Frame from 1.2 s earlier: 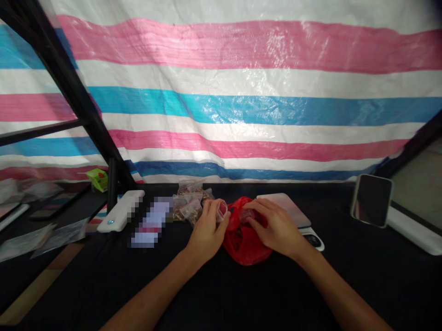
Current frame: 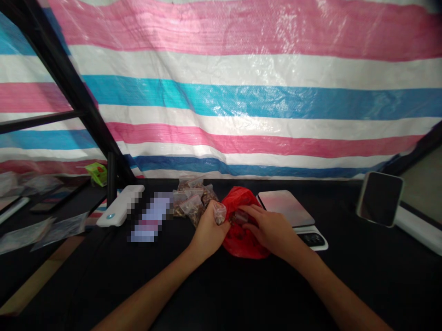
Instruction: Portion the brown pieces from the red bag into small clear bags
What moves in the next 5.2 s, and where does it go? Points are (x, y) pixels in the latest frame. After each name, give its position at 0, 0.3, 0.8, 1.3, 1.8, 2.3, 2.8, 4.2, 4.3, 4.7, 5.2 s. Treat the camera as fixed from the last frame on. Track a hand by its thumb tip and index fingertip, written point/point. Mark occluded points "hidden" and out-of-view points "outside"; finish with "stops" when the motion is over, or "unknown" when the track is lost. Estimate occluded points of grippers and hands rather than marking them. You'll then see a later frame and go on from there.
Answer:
small clear zip bag: (219, 212) (216, 210) (215, 209) (212, 206) (212, 205) (210, 204) (231, 216) (264, 206) (272, 202) (278, 203) (268, 200)
left hand: (225, 224)/(224, 214) (226, 216)/(221, 210) (232, 216)/(224, 206) (220, 217)/(220, 205) (224, 220)/(224, 204) (220, 215)/(218, 200) (233, 221)/(235, 212) (242, 229)/(244, 212) (238, 225)/(243, 215) (231, 218)/(236, 208) (234, 222)/(243, 222)
right hand: (246, 223)/(238, 209) (246, 224)/(236, 215) (242, 227)/(233, 214) (247, 224)/(241, 215) (244, 220)/(238, 210) (245, 222)/(241, 212) (243, 221)/(232, 206) (277, 195)/(274, 193) (282, 190)/(280, 189) (282, 192)/(281, 186) (258, 212)/(251, 208)

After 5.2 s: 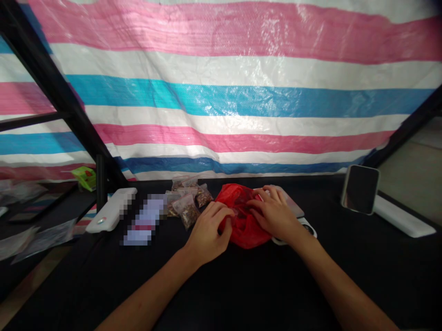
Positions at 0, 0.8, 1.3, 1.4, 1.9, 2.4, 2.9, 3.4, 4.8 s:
small clear zip bag: (261, 196) (266, 198) (274, 199) (274, 202) (267, 205) (257, 211) (245, 211) (216, 209) (220, 218)
left hand: (228, 219)/(237, 218) (224, 215)/(232, 216) (220, 215)/(225, 206) (219, 214)/(224, 204) (225, 218)/(232, 211) (242, 245)/(251, 225) (245, 235)/(238, 206) (220, 215)/(221, 199) (228, 218)/(233, 214)
right hand: (252, 208)/(245, 204) (269, 188)/(263, 187) (284, 189)/(277, 188) (283, 191)/(276, 188) (276, 192)/(269, 189) (266, 196)/(259, 191) (253, 206)/(249, 200) (252, 203)/(245, 199) (232, 224)/(221, 210)

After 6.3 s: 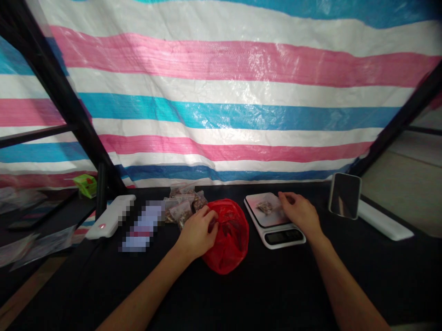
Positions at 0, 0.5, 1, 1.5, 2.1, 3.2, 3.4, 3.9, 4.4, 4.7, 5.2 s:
red plastic bag: (226, 236) (228, 240) (228, 240) (228, 240) (238, 251) (242, 247) (240, 239) (235, 238) (235, 238) (235, 238) (242, 246)
small clear zip bag: (268, 206) (268, 207) (268, 207) (268, 205) (237, 221) (240, 226) (238, 212) (228, 214) (235, 231) (238, 228) (237, 222)
left hand: (216, 222)/(219, 220) (204, 203)/(199, 197) (210, 210)/(207, 205) (209, 210)/(209, 211) (223, 228)/(226, 234) (230, 249)/(239, 254) (230, 240)/(239, 228) (229, 219)/(220, 208) (234, 231)/(232, 219) (240, 229)/(236, 220) (219, 243)/(235, 213)
right hand: (279, 194)/(279, 197) (277, 197)/(278, 199) (277, 196)/(278, 198) (276, 196)/(277, 198) (244, 210)/(242, 210) (248, 224)/(243, 230) (248, 217)/(239, 219) (239, 235)/(233, 240) (246, 220)/(242, 222) (254, 217)/(252, 222) (244, 215)/(243, 216)

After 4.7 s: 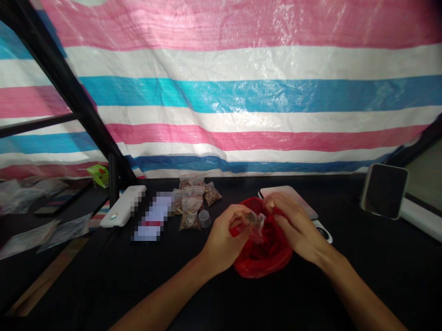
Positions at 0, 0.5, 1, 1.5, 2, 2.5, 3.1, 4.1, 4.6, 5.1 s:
red plastic bag: (262, 245) (260, 245) (261, 245) (256, 245) (252, 234) (251, 233) (247, 241) (245, 238) stops
small clear zip bag: (255, 225) (253, 218) (244, 220) (249, 214) (306, 184) (309, 192) (316, 195) stops
small clear zip bag: (212, 194) (212, 194) (212, 194) (212, 194) (212, 194) (212, 194) (212, 193) (236, 209) (230, 211) (236, 211)
left hand: (256, 226)/(252, 216) (233, 238)/(250, 208) (243, 230)/(243, 198) (241, 226)/(246, 207) (229, 221)/(239, 210) (243, 236)/(250, 234) (240, 236)/(248, 230) (230, 207)/(232, 200) (224, 201)/(226, 201) (227, 205)/(229, 204)
right hand: (273, 213)/(271, 218) (260, 211)/(259, 210) (256, 221)/(254, 216) (262, 213)/(259, 209) (320, 185)/(327, 181) (312, 189)/(308, 183) (218, 195)/(216, 187) (239, 205)/(230, 204) (232, 210)/(229, 203) (234, 202)/(238, 208)

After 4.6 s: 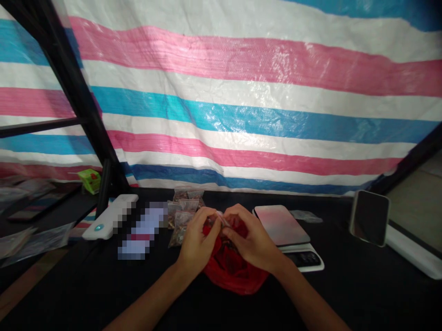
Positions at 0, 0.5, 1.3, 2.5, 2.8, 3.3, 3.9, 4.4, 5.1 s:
small clear zip bag: (224, 229) (231, 230) (228, 232) (235, 227) (235, 226) (235, 226) (267, 198) (297, 204) (289, 202)
small clear zip bag: (180, 230) (180, 230) (180, 230) (180, 230) (180, 230) (180, 230) (180, 230) (180, 230) (180, 246)
left hand: (219, 218)/(221, 219) (221, 223)/(223, 221) (230, 222)/(228, 235) (237, 248)/(230, 228) (232, 243)/(230, 228) (234, 238)/(231, 222) (196, 210)/(201, 209) (182, 199)/(179, 200) (187, 216)/(195, 217)
right hand: (226, 228)/(224, 221) (229, 221)/(232, 227) (226, 235)/(230, 236) (233, 236)/(229, 206) (236, 229)/(231, 203) (237, 225)/(232, 208) (276, 194)/(277, 188) (308, 204)/(311, 196) (299, 201)/(292, 195)

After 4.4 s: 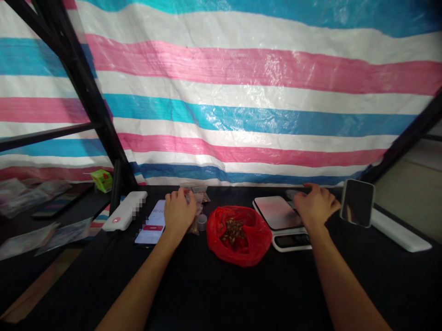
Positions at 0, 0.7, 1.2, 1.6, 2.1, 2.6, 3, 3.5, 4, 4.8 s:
small clear zip bag: (294, 194) (286, 192) (283, 192) (290, 196) stops
small clear zip bag: (193, 223) (191, 232) (198, 211) (197, 194) (219, 201) (230, 203) (237, 207) (248, 208) (238, 211) (236, 212)
left hand: (189, 193)/(187, 194) (195, 208)/(202, 209) (191, 201)/(200, 201) (189, 190)/(197, 184) (212, 203)/(221, 198) (229, 226)/(240, 220) (219, 216)/(221, 202) (217, 211)/(222, 199) (231, 218)/(232, 202) (236, 225)/(235, 206)
right hand: (303, 194)/(306, 187) (294, 191)/(289, 186) (291, 188)/(285, 185) (253, 197)/(244, 197) (232, 207)/(228, 195) (233, 200)/(233, 189) (235, 211)/(237, 192) (243, 207)/(251, 199) (240, 212)/(239, 196) (243, 209)/(243, 202)

